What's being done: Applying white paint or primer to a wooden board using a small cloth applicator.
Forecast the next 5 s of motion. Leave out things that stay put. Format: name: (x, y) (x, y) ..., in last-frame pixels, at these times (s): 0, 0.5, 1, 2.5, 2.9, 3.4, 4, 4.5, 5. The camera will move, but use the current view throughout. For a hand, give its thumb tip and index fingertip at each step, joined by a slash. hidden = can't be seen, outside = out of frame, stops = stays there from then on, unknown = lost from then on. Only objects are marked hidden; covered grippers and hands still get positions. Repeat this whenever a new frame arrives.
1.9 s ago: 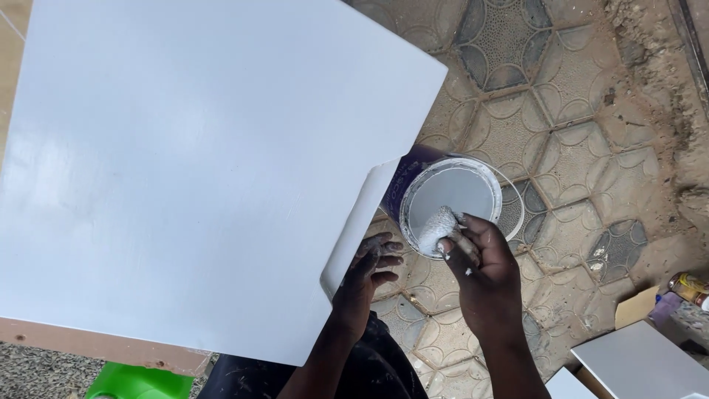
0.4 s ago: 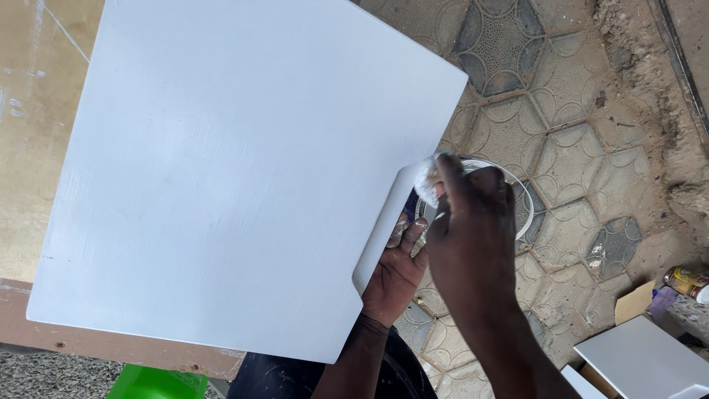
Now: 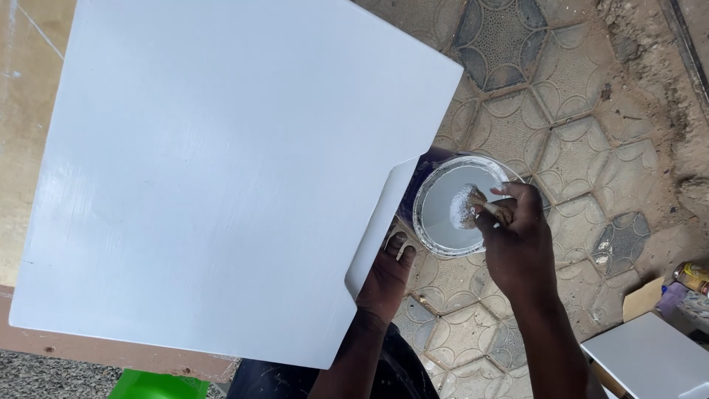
small white paint-soaked cloth pad: (468, 207) (433, 149) (395, 215) (446, 186) (443, 207) (453, 209) (449, 198) (444, 184) (442, 220)
left hand: (356, 240)/(375, 223) (367, 244)/(384, 235) (355, 256)/(373, 247) (399, 244)/(407, 235) (399, 245)/(408, 230) (398, 248)/(409, 234) (391, 247)/(400, 234) (389, 246)/(402, 234) (394, 244)/(409, 229)
right hand: (484, 208)/(500, 191) (446, 141)/(439, 135) (412, 206)/(390, 203) (443, 189)/(432, 189) (455, 207)/(453, 205) (457, 204)/(463, 197) (450, 201)/(453, 190) (440, 187)/(440, 190) (457, 208)/(443, 204)

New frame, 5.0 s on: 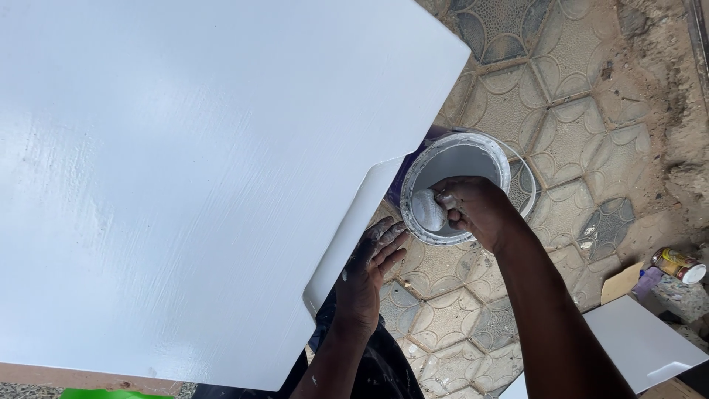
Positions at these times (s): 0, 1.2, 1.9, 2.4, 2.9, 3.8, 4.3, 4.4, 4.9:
small white paint-soaked cloth pad: (430, 208) (169, 227) outside (146, 319) (113, 338) outside (202, 17) outside outside
left hand: (374, 236)/(393, 219) outside outside outside outside outside outside outside outside
right hand: (446, 196)/(431, 191) (176, 229)/(165, 205) outside (193, 335)/(118, 338) (125, 366)/(98, 362) outside (215, 11)/outside outside outside

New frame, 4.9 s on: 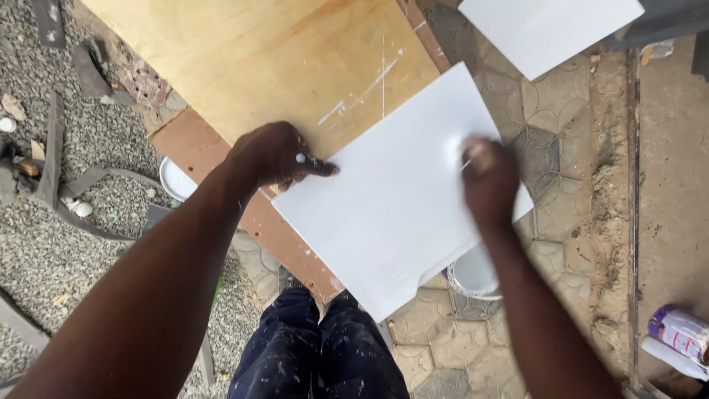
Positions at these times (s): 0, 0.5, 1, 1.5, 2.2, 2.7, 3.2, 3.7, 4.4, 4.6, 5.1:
small white paint-soaked cloth pad: (464, 153) (267, 318) (479, 287) (468, 246) (463, 251) (458, 266) (492, 286) (415, 184) (346, 224) (466, 142) (353, 216)
left hand: (340, 175)/(294, 184) (337, 179)/(286, 177) (418, 318)/(416, 340) (456, 367)/(448, 335) (450, 356)/(437, 315) (456, 359)/(443, 321) (412, 298)/(405, 311) (317, 164)/(298, 173) (330, 155)/(308, 161) stops
right hand: (477, 148)/(465, 144) (273, 320)/(270, 306) (483, 288)/(487, 279) (466, 249)/(459, 251) (462, 246)/(460, 245) (469, 265)/(464, 259) (495, 268)/(485, 267) (426, 184)/(423, 170) (343, 236)/(334, 226) (472, 136)/(476, 132) (354, 227)/(347, 219)

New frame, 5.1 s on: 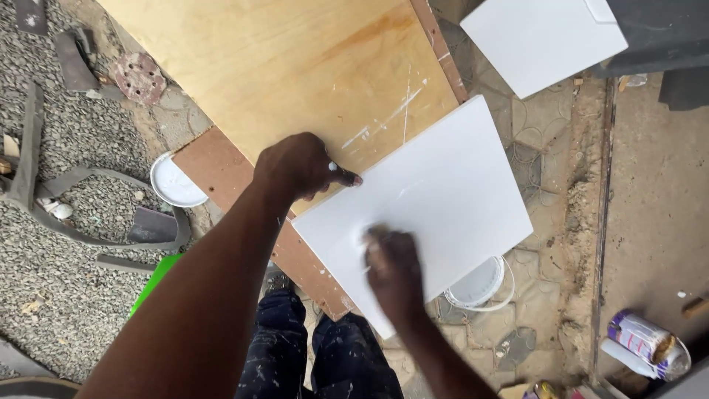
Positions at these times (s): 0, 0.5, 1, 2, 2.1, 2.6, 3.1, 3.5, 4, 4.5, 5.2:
small white paint-soaked cloth pad: (371, 236) (328, 269) (451, 178) (486, 123) (424, 169) (501, 97) (304, 230) (515, 88) (498, 121) (536, 230) (482, 51)
left hand: (355, 182)/(329, 181) (351, 183)/(328, 182) (352, 182)/(329, 181) (350, 179)/(329, 177) (348, 176)/(330, 181) (348, 153)/(326, 188) (342, 127)/(312, 193) (358, 134)/(309, 177) (354, 138)/(323, 185) (363, 141)/(327, 189) (367, 141)/(321, 190)
right hand: (372, 247)/(366, 239) (325, 279)/(325, 267) (450, 175)/(456, 168) (481, 124)/(481, 116) (424, 166)/(425, 160) (506, 97)/(507, 88) (312, 249)/(298, 229) (519, 89)/(527, 72) (498, 105)/(500, 105) (545, 224)/(541, 222) (500, 39)/(506, 34)

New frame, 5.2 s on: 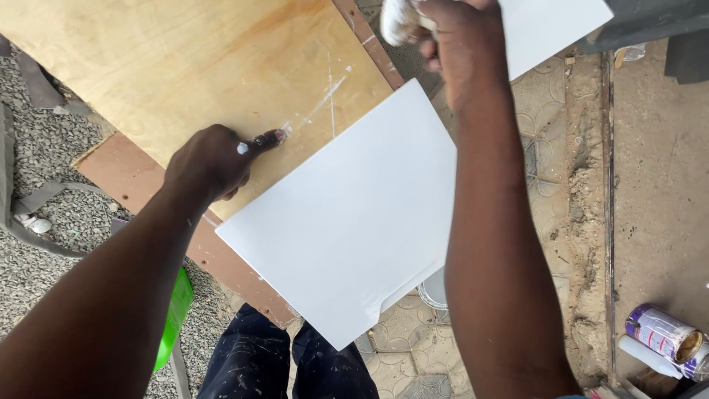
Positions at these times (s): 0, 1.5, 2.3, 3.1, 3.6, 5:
small white paint-soaked cloth pad: (399, 20) (443, 326) (446, 308) (438, 250) (439, 269) (418, 329)
left hand: (286, 129)/(235, 185) (396, 365)/(393, 374) (428, 392)/(440, 397) (422, 352)/(414, 379) (404, 361)/(412, 351) (301, 345)/(310, 372)
right hand: (414, 3)/outside (454, 341)/(449, 318) (458, 306)/(449, 303) (435, 249)/(435, 249) (449, 266)/(446, 262) (434, 318)/(417, 300)

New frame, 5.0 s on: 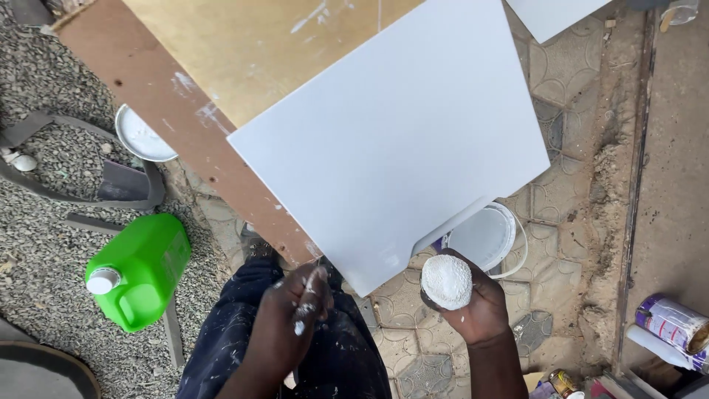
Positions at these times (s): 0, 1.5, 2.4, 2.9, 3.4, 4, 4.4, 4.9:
small white paint-soaked cloth pad: (446, 282) (359, 76) (227, 142) outside (426, 40) (389, 75) outside (587, 113)
left hand: (321, 277)/(330, 310) (238, 13)/(232, 38) outside/(223, 39) outside/(220, 42) (247, 14)/(230, 48) outside/(230, 41) outside/(229, 46) outside/(215, 45)
right hand: (467, 269)/(446, 252) (351, 78)/(363, 60) (227, 160)/(216, 143) outside (416, 44)/(421, 34) (393, 92)/(396, 65) outside (632, 110)/(607, 93)

